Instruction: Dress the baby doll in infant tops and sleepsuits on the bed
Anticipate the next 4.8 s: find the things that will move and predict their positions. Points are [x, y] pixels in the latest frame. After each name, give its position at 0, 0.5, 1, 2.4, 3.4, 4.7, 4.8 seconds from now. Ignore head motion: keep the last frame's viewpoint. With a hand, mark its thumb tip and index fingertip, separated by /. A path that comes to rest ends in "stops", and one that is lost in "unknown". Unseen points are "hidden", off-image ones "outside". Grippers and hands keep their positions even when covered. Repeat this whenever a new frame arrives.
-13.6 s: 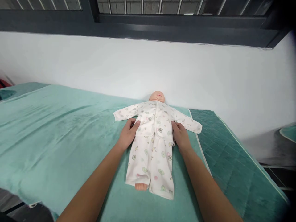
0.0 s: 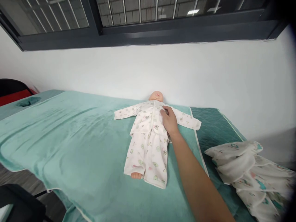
right hand: [163, 111]/[162, 107] [162, 110]/[162, 107] [162, 110]/[162, 107] [153, 105]/[153, 102] [157, 104]/[156, 102] [156, 111]/[152, 108] [156, 111]/[152, 108]

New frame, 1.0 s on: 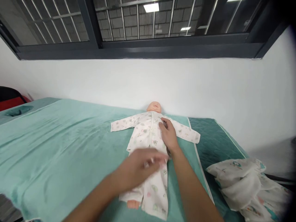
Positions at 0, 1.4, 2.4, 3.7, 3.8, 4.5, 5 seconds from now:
left hand: [164, 168]/[174, 168] [149, 113]/[153, 111] [149, 114]/[153, 113] [150, 118]/[152, 117] [150, 118]/[152, 118] [151, 120]/[155, 120] [147, 118]/[150, 122]
right hand: [161, 122]/[161, 118] [152, 116]/[152, 113] [157, 115]/[155, 114] [155, 123]/[151, 119] [155, 123]/[151, 119] [155, 123]/[156, 119] [155, 123]/[156, 118]

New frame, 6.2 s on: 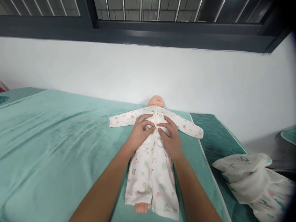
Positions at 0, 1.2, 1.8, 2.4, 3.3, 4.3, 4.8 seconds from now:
white printed baby top: [156, 125] [157, 123] [156, 123] [158, 121] [163, 122] [178, 133] [179, 134]
left hand: [154, 127]/[156, 128] [156, 128]/[160, 126] [152, 128]/[156, 120] [147, 122]/[148, 120] [129, 121]/[130, 118] [135, 113]/[137, 109] [131, 116]/[134, 111]
right hand: [160, 129]/[157, 127] [159, 129]/[158, 126] [159, 131]/[159, 129] [168, 126]/[168, 126] [175, 127]/[177, 123] [176, 115]/[175, 118] [179, 113]/[177, 112]

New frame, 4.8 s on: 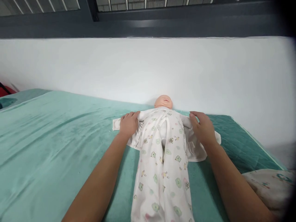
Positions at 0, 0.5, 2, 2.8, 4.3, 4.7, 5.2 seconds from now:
white printed baby top: [192, 141] [136, 135] [138, 135] [191, 140] [188, 137] stops
baby doll: [163, 142] [161, 143] [165, 143] [164, 143] [155, 143] [151, 141] [150, 141]
left hand: [136, 118]/[139, 112] [136, 118]/[139, 115] [136, 119]/[138, 111] [182, 120]/[183, 120] [183, 119]/[185, 115] [177, 115]/[180, 113] [177, 114]/[179, 112]
right hand: [192, 115]/[189, 113] [138, 119]/[139, 112] [161, 107]/[159, 106] [192, 123]/[191, 121] [203, 122]/[198, 122] stops

